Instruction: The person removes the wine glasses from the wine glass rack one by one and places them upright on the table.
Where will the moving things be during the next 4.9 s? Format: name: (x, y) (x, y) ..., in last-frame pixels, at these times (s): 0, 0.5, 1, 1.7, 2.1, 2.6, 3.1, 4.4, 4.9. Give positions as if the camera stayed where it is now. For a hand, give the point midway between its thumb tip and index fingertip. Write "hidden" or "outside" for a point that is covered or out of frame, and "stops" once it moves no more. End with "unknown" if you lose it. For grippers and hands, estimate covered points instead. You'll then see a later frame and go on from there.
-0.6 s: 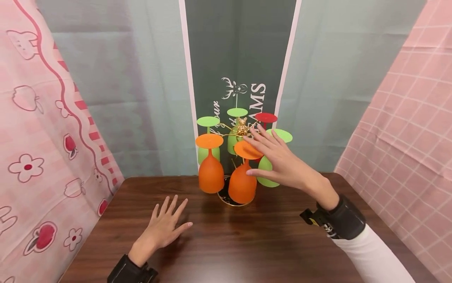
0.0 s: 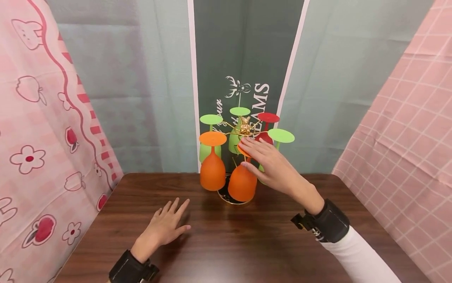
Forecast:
right hand: (245, 156) (242, 154) (244, 154) (247, 155) (248, 154) (248, 152) (250, 154) (251, 146) (249, 144)

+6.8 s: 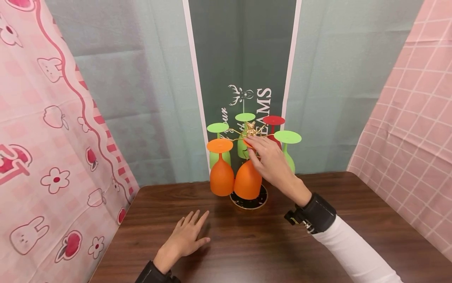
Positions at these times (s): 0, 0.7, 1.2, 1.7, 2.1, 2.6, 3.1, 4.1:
orange plastic wine glass: (249, 173) (248, 174) (248, 175) (250, 178) (252, 181) (260, 182) (265, 192) (264, 200)
right hand: (250, 144) (248, 149) (248, 151) (247, 156) (252, 159) (269, 162) (289, 167) (295, 176)

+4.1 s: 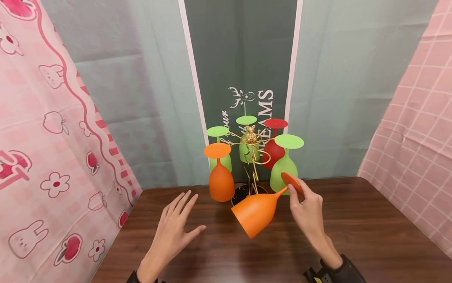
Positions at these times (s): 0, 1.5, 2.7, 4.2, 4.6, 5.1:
orange plastic wine glass: (262, 208) (228, 233) (197, 211) (187, 212) (186, 211) (182, 208)
left hand: (205, 214) (230, 234) (199, 208) (189, 206) (187, 205) (183, 202)
right hand: (295, 183) (239, 233) (259, 212) (265, 207) stops

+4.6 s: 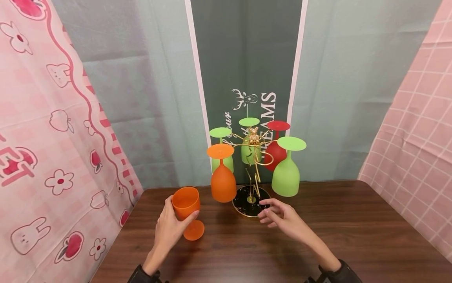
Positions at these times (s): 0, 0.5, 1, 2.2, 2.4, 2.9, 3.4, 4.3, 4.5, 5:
orange plastic wine glass: (188, 211) (184, 208) (178, 204) (168, 196) stops
left hand: (189, 205) (185, 202) (177, 199) (162, 194) (158, 192) (189, 208) (200, 221) (208, 228) (209, 230) (211, 233)
right hand: (267, 209) (267, 210) (269, 210) (277, 206) (283, 203) (298, 186) (293, 145) (286, 146) (287, 147) (291, 149)

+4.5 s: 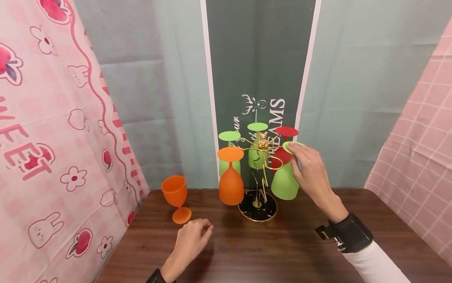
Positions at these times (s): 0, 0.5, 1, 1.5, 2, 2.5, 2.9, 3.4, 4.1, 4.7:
green plastic wine glass: (287, 175) (294, 178) (298, 173) (289, 170) (285, 171) (284, 174) (282, 173) (285, 175) (293, 179) (299, 190)
left hand: (216, 232) (218, 236) (219, 237) (220, 238) (222, 240) (224, 242) (224, 242) (225, 244) (224, 243) (222, 240)
right hand: (296, 151) (301, 154) (301, 151) (294, 149) (293, 148) (291, 148) (288, 149) (289, 152) (304, 158) (327, 167)

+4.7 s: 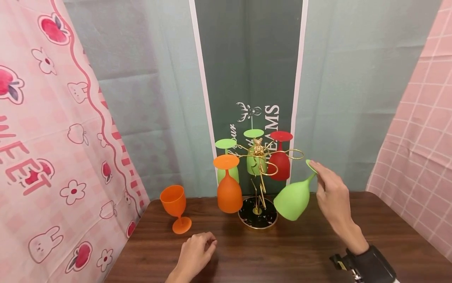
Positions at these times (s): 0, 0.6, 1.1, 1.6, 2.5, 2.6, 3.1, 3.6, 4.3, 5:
green plastic wine glass: (297, 195) (290, 211) (268, 221) (247, 237) (232, 239) (227, 236) (197, 219) (177, 220) (163, 220) (154, 218)
left hand: (220, 248) (219, 237) (224, 231) (240, 240) (234, 238) (230, 234) (198, 213) (177, 215) (161, 215) (151, 213)
right hand: (322, 170) (324, 192) (298, 210) (271, 232) (255, 250) (257, 247) (263, 240) (262, 245) stops

